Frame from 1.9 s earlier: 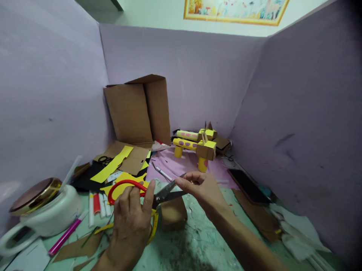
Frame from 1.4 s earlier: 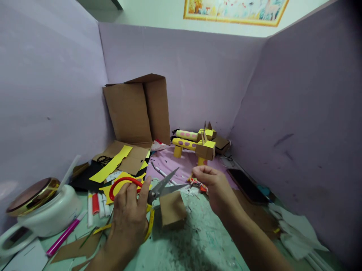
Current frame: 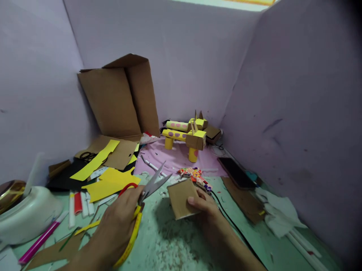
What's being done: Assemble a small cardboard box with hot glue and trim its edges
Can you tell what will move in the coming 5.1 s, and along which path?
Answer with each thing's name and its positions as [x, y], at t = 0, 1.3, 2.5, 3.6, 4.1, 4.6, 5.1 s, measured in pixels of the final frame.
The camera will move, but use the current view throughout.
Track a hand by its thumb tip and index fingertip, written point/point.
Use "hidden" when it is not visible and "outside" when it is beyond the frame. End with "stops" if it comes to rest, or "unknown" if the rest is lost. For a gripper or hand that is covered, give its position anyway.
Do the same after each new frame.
scissors with red and yellow handles: [140, 198] [148, 201] [146, 204] [147, 208] [150, 209] stops
small brown cardboard box: [183, 199] [181, 206] [181, 205] [177, 211] [174, 215] stops
left hand: [136, 204]/[145, 188] [130, 210]/[149, 189] [129, 211]/[148, 194] [133, 214]/[149, 198] [139, 207]/[152, 197] [138, 209]/[152, 196] [136, 212]/[153, 198]
right hand: [189, 198]/[184, 187] [184, 205]/[182, 188] [183, 207]/[182, 186] [177, 215]/[177, 192] [175, 220]/[175, 195] stops

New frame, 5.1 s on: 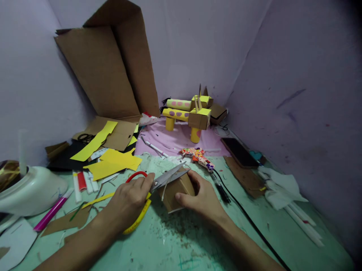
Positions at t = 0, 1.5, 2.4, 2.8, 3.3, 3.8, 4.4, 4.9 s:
scissors with red and yellow handles: [152, 186] hidden [141, 178] [144, 184] [150, 192] [133, 172] [139, 176] [151, 194]
small brown cardboard box: [177, 192] [176, 185] [168, 183] [170, 184] [174, 184] [177, 187] [165, 196] [171, 203]
right hand: [177, 195]/[176, 174] [181, 193]/[176, 169] [177, 190]/[175, 177] [174, 191]/[179, 175] [163, 208]/[185, 163] [187, 199]/[183, 163] [165, 226]/[169, 182] [169, 227]/[167, 177]

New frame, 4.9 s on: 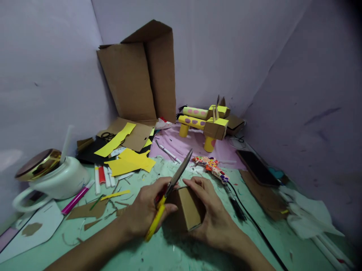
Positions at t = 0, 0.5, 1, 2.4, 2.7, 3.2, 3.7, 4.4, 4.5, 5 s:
scissors with red and yellow handles: [166, 196] [161, 184] [162, 188] [164, 198] [160, 184] [175, 196] stops
small brown cardboard box: [185, 209] [193, 197] [189, 207] [185, 207] [212, 178] [212, 181] stops
left hand: [176, 203]/[176, 188] [149, 191]/[168, 174] [146, 193]/[167, 177] [165, 212]/[177, 191] [160, 188]/[167, 177] [166, 207]/[178, 182] [165, 206]/[179, 188] [157, 208]/[176, 200] stops
right hand: [181, 233]/[183, 182] [189, 214]/[196, 179] [186, 225]/[193, 187] unknown

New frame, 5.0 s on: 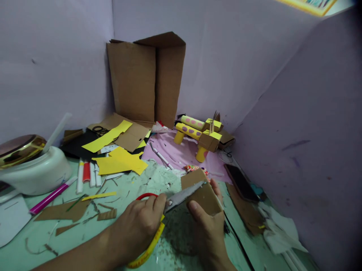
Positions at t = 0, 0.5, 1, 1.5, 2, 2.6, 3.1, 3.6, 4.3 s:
scissors with red and yellow handles: [167, 204] [143, 173] [152, 181] [142, 169] [150, 187] [149, 183] [148, 177] [154, 185] [151, 186]
small brown cardboard box: [201, 193] [189, 194] [176, 210] [180, 206] [177, 204] [175, 211] [178, 205] stops
left hand: [148, 214]/[164, 208] [155, 180]/[150, 176] [171, 197]/[158, 183] [159, 180]/[149, 171] [158, 194]/[155, 183] [158, 189]/[156, 181] [167, 184]/[157, 180] [173, 189]/[162, 190] [172, 183]/[161, 198]
right hand: [191, 200]/[211, 181] [192, 201]/[193, 179] [170, 222]/[186, 180] [174, 215]/[187, 181] [167, 215]/[190, 179] [166, 226]/[183, 182] [171, 229]/[193, 178] [175, 216]/[182, 179] [178, 216]/[173, 188]

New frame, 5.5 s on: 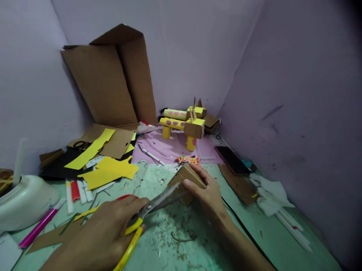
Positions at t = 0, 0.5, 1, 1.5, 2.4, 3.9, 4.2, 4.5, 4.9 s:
scissors with red and yellow handles: [143, 212] [144, 205] [145, 205] [145, 208] [143, 209] hidden [128, 181] [138, 179] [147, 185]
small brown cardboard box: [186, 184] [189, 183] [190, 182] [190, 181] [189, 181] [198, 172] [177, 189] [167, 205] [166, 207]
left hand: [145, 222]/[151, 214] [141, 219]/[152, 205] [142, 220]/[152, 209] [153, 219]/[155, 221] [148, 222]/[153, 225] unknown
right hand: [183, 179]/[188, 165] [185, 178]/[191, 163] [184, 178]/[192, 163] [185, 177]/[195, 161] [181, 185]/[192, 163] [198, 172]/[198, 157] [181, 191]/[178, 171] [170, 205]/[167, 181] [166, 204]/[166, 183]

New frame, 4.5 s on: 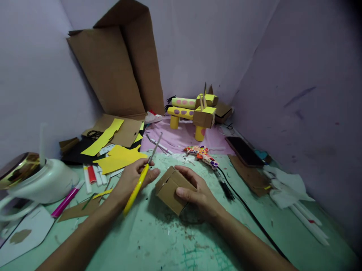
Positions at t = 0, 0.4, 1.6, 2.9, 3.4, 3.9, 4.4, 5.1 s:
scissors with red and yellow handles: [147, 166] [155, 171] [156, 175] [156, 178] stops
small brown cardboard box: [175, 190] [174, 192] [191, 173] [189, 175] [189, 177] [188, 177] [188, 178] [184, 183]
left hand: [161, 172]/[156, 167] [168, 177]/[163, 171] [144, 189]/[158, 170] [141, 186]/[158, 169] [141, 181]/[156, 167] [141, 183]/[156, 170] [142, 182]/[156, 171] [143, 183]/[157, 173]
right hand: [178, 190]/[175, 169] [175, 189]/[174, 170] [194, 170]/[197, 155] [188, 178]/[196, 157] [189, 178]/[197, 159] [189, 179]/[197, 159] [186, 181]/[194, 161] [182, 185]/[189, 165]

